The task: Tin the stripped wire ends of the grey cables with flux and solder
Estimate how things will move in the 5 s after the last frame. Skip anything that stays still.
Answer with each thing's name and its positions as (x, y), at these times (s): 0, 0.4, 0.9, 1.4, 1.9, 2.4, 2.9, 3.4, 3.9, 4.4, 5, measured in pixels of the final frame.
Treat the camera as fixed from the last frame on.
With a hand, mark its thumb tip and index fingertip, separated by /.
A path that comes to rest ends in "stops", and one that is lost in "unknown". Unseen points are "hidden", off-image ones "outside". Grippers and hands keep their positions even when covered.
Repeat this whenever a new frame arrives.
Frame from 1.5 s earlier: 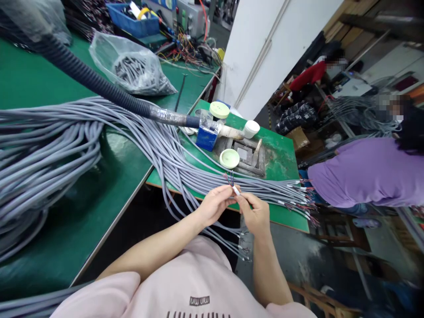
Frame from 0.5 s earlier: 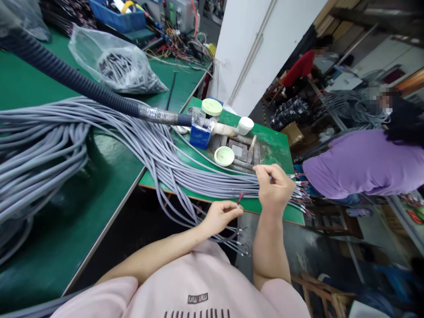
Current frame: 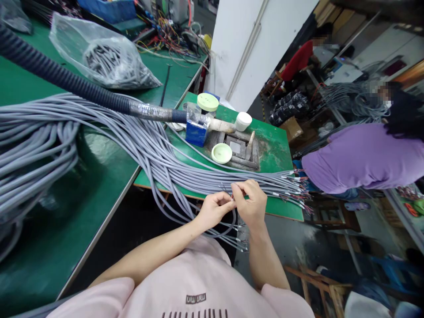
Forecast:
grey cable with stripped wire ends: (234, 218) (237, 221) (237, 223) (238, 224) (236, 223) (237, 222) (236, 218) (230, 221) (237, 219) (259, 177) (245, 169)
left hand: (241, 205)/(233, 206) (240, 204)/(233, 210) (239, 208)/(235, 211) (241, 209)/(237, 212) (236, 206)/(236, 209) (241, 207)/(234, 211) (231, 196)/(229, 201) (222, 193)/(226, 197) (223, 186)/(227, 192) (198, 164)/(200, 165) (200, 165)/(201, 168)
right hand: (234, 184)/(232, 191) (253, 173)/(247, 181) (238, 189)/(238, 191) (237, 189)/(238, 193) (248, 183)/(247, 187) (229, 190)/(229, 190) (233, 193)/(230, 193) (239, 205)/(232, 199) (228, 207)/(222, 198) (242, 153)/(237, 150) (224, 146)/(223, 145)

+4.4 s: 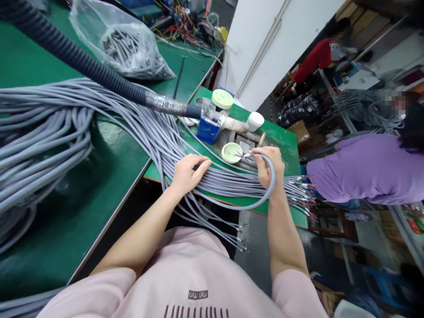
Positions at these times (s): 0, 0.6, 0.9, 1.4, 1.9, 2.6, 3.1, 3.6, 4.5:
grey cable with stripped wire ends: (272, 181) (256, 171) (254, 170) (253, 169) (267, 160) (259, 154) (262, 155) (262, 222) (251, 231)
left hand: (210, 162)/(212, 163) (212, 163)/(212, 167) (211, 163)/(212, 167) (211, 163)/(211, 167) (210, 163)/(211, 166) (210, 162)/(211, 167) (210, 163)/(211, 167) (240, 187)/(242, 199) (247, 193)/(245, 210)
right hand: (257, 155)/(251, 152) (237, 145)/(235, 145) (235, 146)/(233, 145) (234, 146)/(232, 146) (259, 137)/(257, 137) (256, 136)/(253, 138) (257, 136)/(254, 137) (251, 204)/(245, 198) (251, 225)/(246, 216)

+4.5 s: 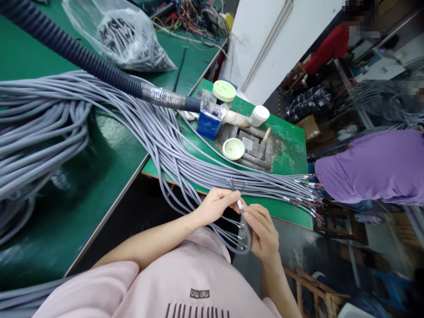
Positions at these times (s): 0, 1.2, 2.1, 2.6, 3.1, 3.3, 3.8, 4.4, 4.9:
grey cable with stripped wire ends: (248, 232) (249, 216) (248, 206) (265, 232) (257, 230) (259, 226) (261, 194) (256, 190) (267, 184)
left hand: (246, 192)/(244, 210) (239, 186)/(233, 192) (240, 194)/(236, 192) (240, 196)/(243, 188) (246, 208)/(251, 189) (245, 209)/(248, 185) (227, 182)/(231, 179) stops
right hand: (250, 225)/(244, 216) (243, 213)/(246, 199) (242, 204)/(237, 189) (261, 196)/(257, 186) (251, 196)/(245, 186) (251, 189)/(245, 180) (246, 156)/(242, 153) (238, 156)/(234, 154) (253, 149)/(250, 147)

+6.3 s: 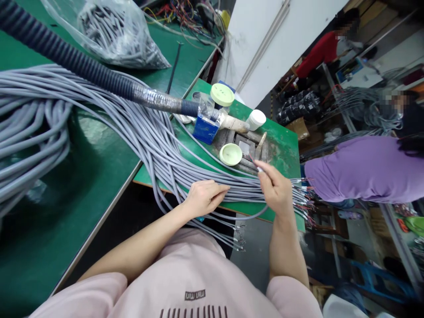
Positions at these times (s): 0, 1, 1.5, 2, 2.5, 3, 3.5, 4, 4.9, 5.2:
grey cable with stripped wire ends: (265, 208) (245, 221) (238, 218) (238, 218) (238, 217) (239, 218) (246, 220) hidden hidden hidden
grey cable with stripped wire ends: hidden hidden hidden hidden hidden hidden hidden hidden (245, 209) (252, 214)
left hand: (224, 193)/(230, 189) (243, 209)/(238, 215) (241, 204)/(228, 210) (239, 203)/(228, 210) (238, 199)/(234, 207) (239, 202)/(233, 209) (242, 203)/(236, 208) (236, 210)/(238, 206) (227, 212)/(226, 205) (236, 219)/(233, 216)
right hand: (260, 173)/(254, 161) (242, 219)/(239, 200) (236, 218)/(239, 195) (234, 218)/(238, 195) (236, 218)/(239, 195) (237, 218)/(240, 196) (243, 220)/(244, 202) (264, 244)/(263, 227) (230, 225)/(224, 211) (260, 216)/(253, 210)

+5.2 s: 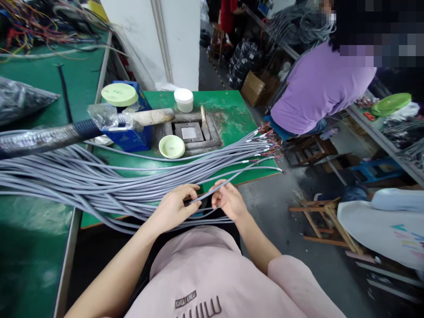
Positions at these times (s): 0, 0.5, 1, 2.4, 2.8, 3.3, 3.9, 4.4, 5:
grey cable with stripped wire ends: (215, 189) (257, 176) (211, 208) (203, 212) (202, 211) (199, 212) (214, 222) (208, 223) (207, 221)
left hand: (200, 202)/(199, 201) (210, 198)/(211, 185) (195, 187)/(196, 195) (187, 189)/(189, 186) (187, 188)/(187, 183) (188, 186)/(189, 183) (200, 204)/(207, 201) (193, 191)/(197, 196) (190, 189)/(192, 192)
right hand: (221, 186)/(217, 185) (252, 172)/(245, 161) (214, 214)/(205, 212) (195, 203)/(194, 215) (194, 204)/(194, 216) (191, 205)/(190, 215) (196, 187)/(193, 202) (193, 194)/(198, 192) (192, 187)/(195, 188)

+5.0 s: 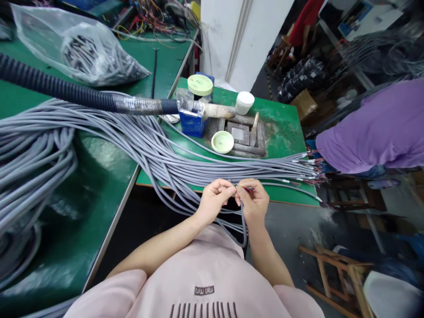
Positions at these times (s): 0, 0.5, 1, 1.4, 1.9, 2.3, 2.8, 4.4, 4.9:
grey cable with stripped wire ends: (244, 223) (239, 223) (253, 220) (265, 176) (263, 173) (262, 172) (263, 174) hidden (274, 163)
left hand: (236, 187)/(232, 190) (229, 183)/(226, 187) (218, 173)/(221, 172) (211, 166)/(211, 161) (211, 166)/(212, 165) stops
right hand: (239, 186)/(240, 188) (231, 191)/(234, 191) (231, 177)/(235, 178) (228, 141)/(229, 140) (227, 141)/(224, 142) stops

